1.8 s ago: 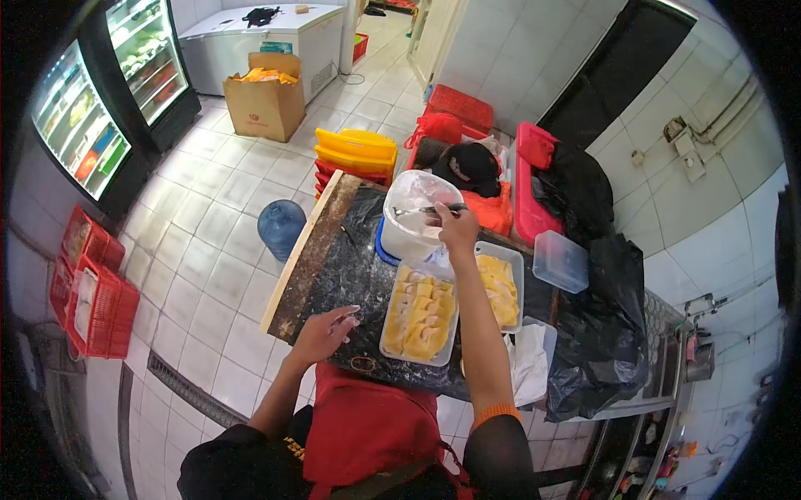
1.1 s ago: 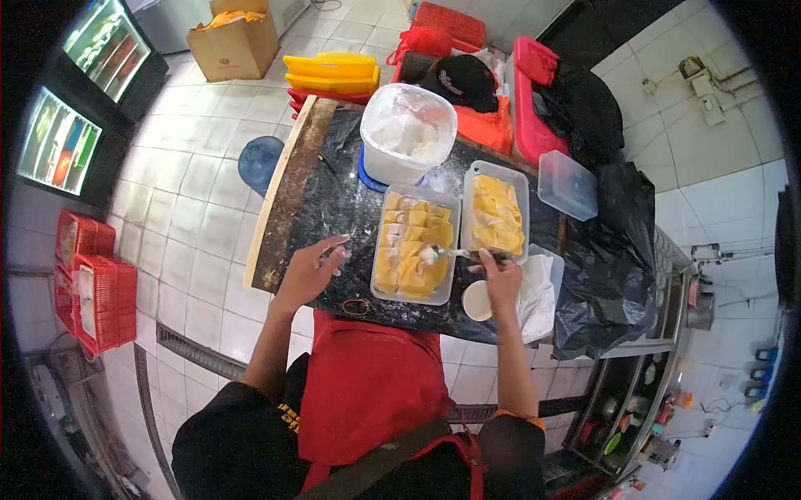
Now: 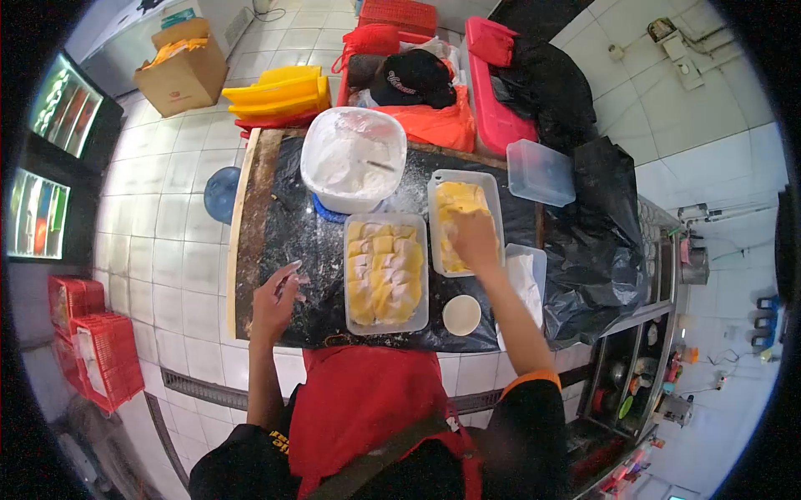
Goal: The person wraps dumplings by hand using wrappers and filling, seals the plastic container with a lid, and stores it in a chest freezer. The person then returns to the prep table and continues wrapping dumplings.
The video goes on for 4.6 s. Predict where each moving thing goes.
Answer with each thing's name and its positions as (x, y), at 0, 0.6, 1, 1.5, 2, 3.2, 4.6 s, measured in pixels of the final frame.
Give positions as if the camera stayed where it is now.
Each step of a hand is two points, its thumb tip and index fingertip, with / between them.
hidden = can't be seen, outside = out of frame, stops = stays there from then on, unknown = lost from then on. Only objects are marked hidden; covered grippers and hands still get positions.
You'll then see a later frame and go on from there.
bunch of yellow dumpling wrappers: hidden hidden hidden hidden (304, 270) (322, 265) (397, 270)
left hand: (295, 277)/(297, 263) (299, 251)/(304, 238) (362, 257)/(368, 242) (389, 244)/(396, 235) (311, 259)/(310, 251) (299, 268)/(315, 251) (392, 256)/(409, 245)
right hand: (454, 227)/(456, 215) (468, 235)/(468, 218) (500, 216)/(502, 201) (462, 253)/(465, 236) (470, 252)/(474, 234) (464, 254)/(475, 229) (417, 264)/(428, 247)

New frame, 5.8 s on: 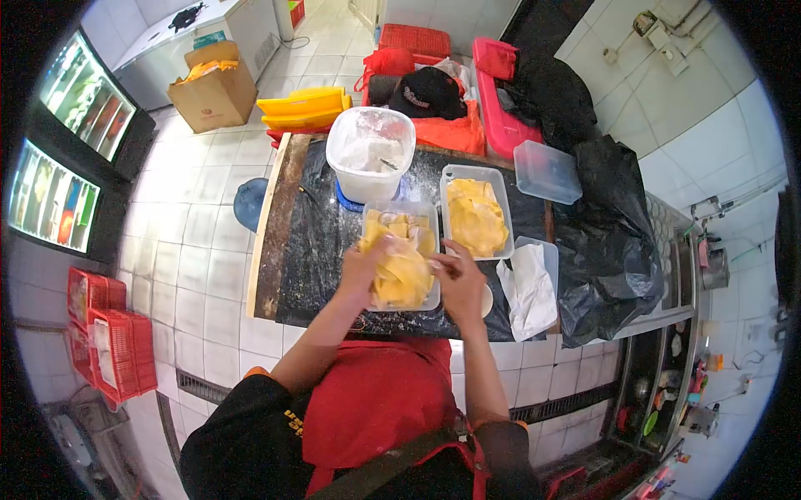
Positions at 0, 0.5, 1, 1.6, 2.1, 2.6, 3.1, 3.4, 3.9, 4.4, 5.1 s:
bunch of yellow dumpling wrappers: (400, 271) (376, 263) (382, 277) (370, 290) (365, 265) (393, 270) (405, 263) (404, 264) (400, 269) (375, 304) (377, 267)
left hand: (385, 236)/(386, 237) (383, 248)/(382, 243) (388, 251)/(387, 244) (387, 273)/(386, 261) (341, 237)/(363, 226) (389, 243)/(396, 222) (409, 251)/(407, 241) (409, 252)/(405, 244) (405, 257)/(403, 245) (389, 291)/(389, 279) (363, 231)/(380, 214)
right hand: (437, 265)/(448, 247) (450, 289)/(452, 274) (401, 264)/(407, 245) (399, 225)/(403, 210) (377, 241)/(380, 221) (405, 260)/(407, 245) (454, 281)/(462, 267) (463, 300)/(474, 291) (419, 272)/(426, 253) (408, 236)/(412, 222) (396, 264)/(398, 241)

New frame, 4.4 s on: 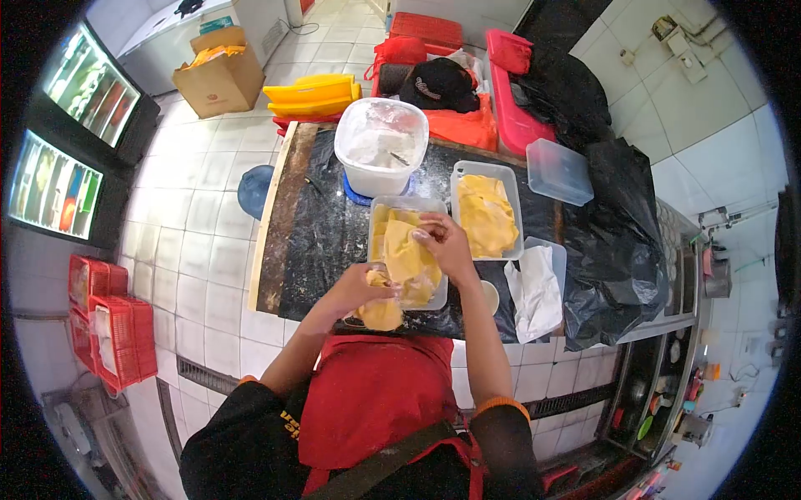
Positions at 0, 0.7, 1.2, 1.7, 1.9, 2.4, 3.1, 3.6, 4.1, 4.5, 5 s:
bunch of yellow dumpling wrappers: (380, 304) (385, 267) (405, 265) (402, 277) (397, 276) (422, 285) (416, 293) (397, 287) (359, 300) (366, 282) (402, 266)
left hand: (396, 290)/(396, 277) (371, 229)/(389, 211) (388, 230)/(403, 208) (405, 250)/(411, 246) (395, 245)/(404, 245) (419, 255)/(429, 251) (433, 284)/(435, 264) (412, 278)/(409, 263) (378, 291)/(378, 280) (357, 246)/(377, 238) (406, 255)/(407, 247)
right hand: (417, 234)/(421, 219) (405, 264)/(407, 242) (421, 267)/(431, 245) (418, 267)/(418, 249) (407, 282)/(404, 268) (454, 277)/(462, 266) (445, 298)/(444, 281) (427, 282)/(433, 265) (407, 249)/(411, 234) (391, 264)/(398, 242) (469, 307)/(480, 296)

